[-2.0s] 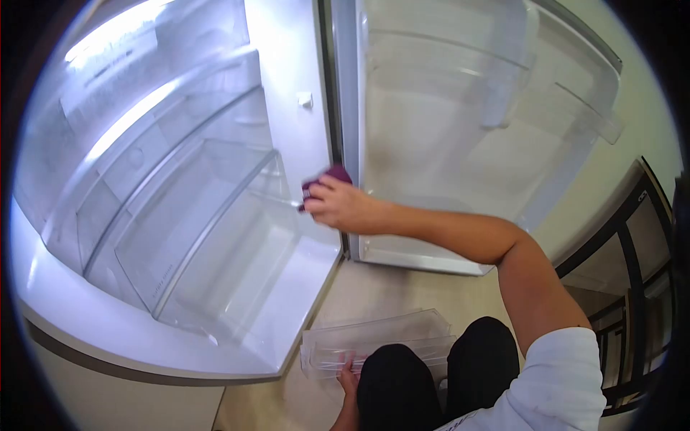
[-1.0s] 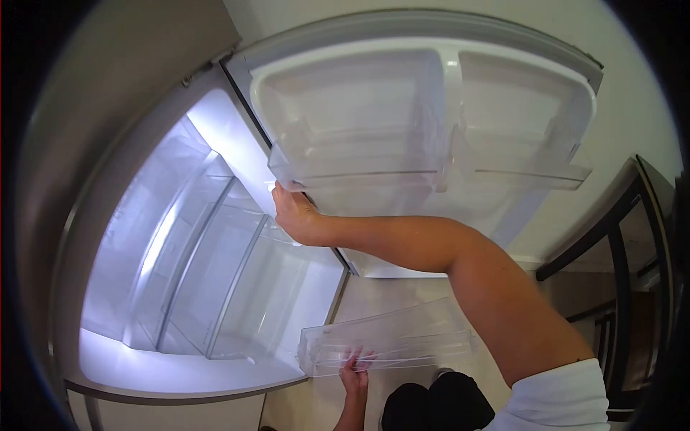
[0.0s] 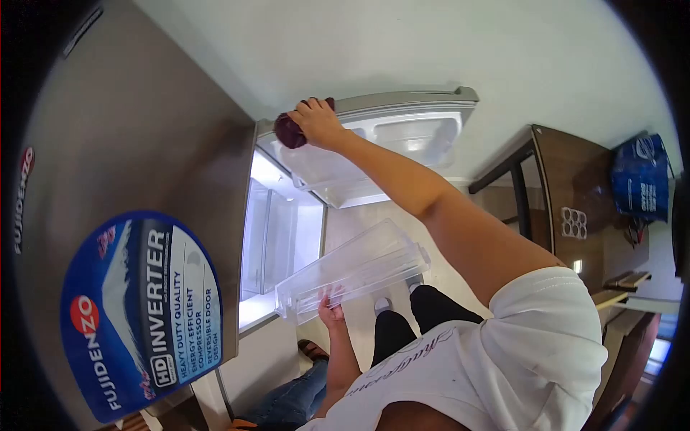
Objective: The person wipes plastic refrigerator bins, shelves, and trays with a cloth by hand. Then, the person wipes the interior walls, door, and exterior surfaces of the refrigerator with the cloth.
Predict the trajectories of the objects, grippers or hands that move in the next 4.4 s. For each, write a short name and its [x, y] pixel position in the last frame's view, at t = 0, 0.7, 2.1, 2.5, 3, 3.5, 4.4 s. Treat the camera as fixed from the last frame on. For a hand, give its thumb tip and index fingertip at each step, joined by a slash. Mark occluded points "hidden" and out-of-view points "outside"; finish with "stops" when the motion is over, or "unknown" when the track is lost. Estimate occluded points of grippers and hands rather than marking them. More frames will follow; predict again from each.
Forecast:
dark purple cloth: [293, 127] [499, 111] [418, 111] [489, 119] [431, 111] [305, 142] [378, 117]
stack of clear plastic fridge bins: [351, 273] [366, 259] [374, 245] [368, 241] [366, 242] stops
left hand: [324, 294]/[319, 285] [332, 275]/[329, 265] [338, 244]/[338, 236] [333, 240]/[333, 229] stops
right hand: [301, 124]/[292, 115] [505, 114]/[506, 98] [426, 115]/[414, 101] [495, 116]/[492, 106] [437, 115]/[434, 100] [310, 147]/[304, 138] [385, 119]/[377, 106]

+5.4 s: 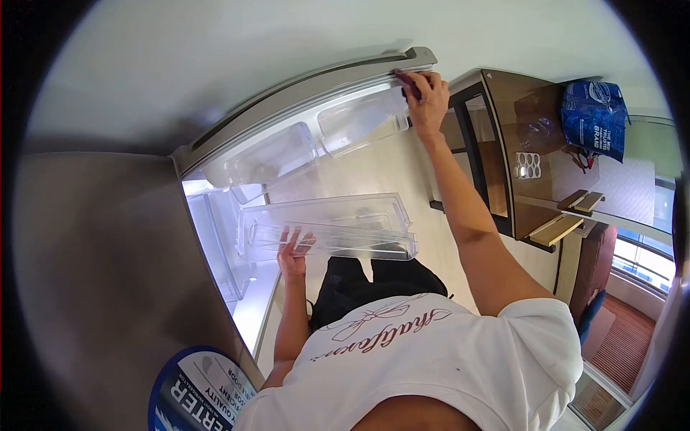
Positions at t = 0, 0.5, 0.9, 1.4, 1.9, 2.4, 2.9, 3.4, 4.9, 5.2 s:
dark purple cloth: [412, 85] [322, 106] [238, 147] [207, 136] [276, 111] [391, 112] [430, 115] [437, 112] [368, 321] [428, 364]
stack of clear plastic fridge bins: [329, 230] [323, 232] [318, 234] [314, 237] [327, 226] [329, 228] [331, 229] [338, 241] [374, 322] [379, 318]
lower refrigerator door: [313, 125] [313, 125] [313, 125] [313, 125] [313, 125] [313, 125] [313, 125] [313, 125] [341, 243] [352, 323]
left hand: [294, 239]/[287, 224] [290, 242]/[283, 227] [287, 246]/[280, 233] [287, 250]/[280, 235] [293, 245]/[284, 228] [294, 244]/[286, 227] [296, 247]/[288, 231] [308, 263]/[297, 248] [362, 353]/[344, 343] [372, 347]/[357, 341]
right hand: [405, 83]/[406, 71] [327, 107]/[319, 98] [227, 152]/[220, 144] [185, 158]/[185, 141] [280, 147]/[272, 111] [389, 139]/[387, 103] [449, 131]/[424, 108] [443, 115]/[436, 105] [358, 333]/[351, 320] [423, 377]/[410, 368]

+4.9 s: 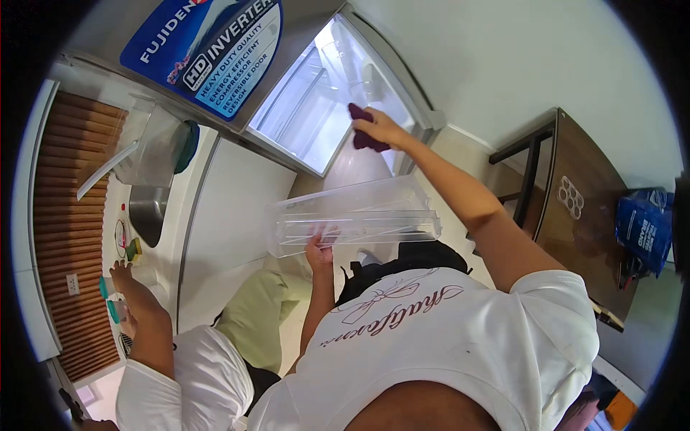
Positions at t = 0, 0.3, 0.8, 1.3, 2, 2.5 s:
dark purple cloth: [365, 129] [391, 147] [402, 104] [279, 144] [306, 95] [323, 62]
stack of clear plastic fridge bins: [354, 218] [361, 226] [376, 227] [359, 224] [350, 219] [358, 199]
lower refrigerator door: [390, 88] [365, 83] [356, 99] [337, 93] [333, 91] [327, 93]
left hand: [318, 232]/[312, 220] [330, 245]/[322, 235] [360, 259]/[346, 257] [343, 258]/[330, 256] [336, 251]/[325, 249] [354, 231]/[341, 234]
right hand: [353, 120]/[355, 119] [379, 134]/[372, 130] [396, 102]/[386, 89] [284, 145]/[273, 137] [315, 95]/[301, 91] [332, 69]/[318, 67]

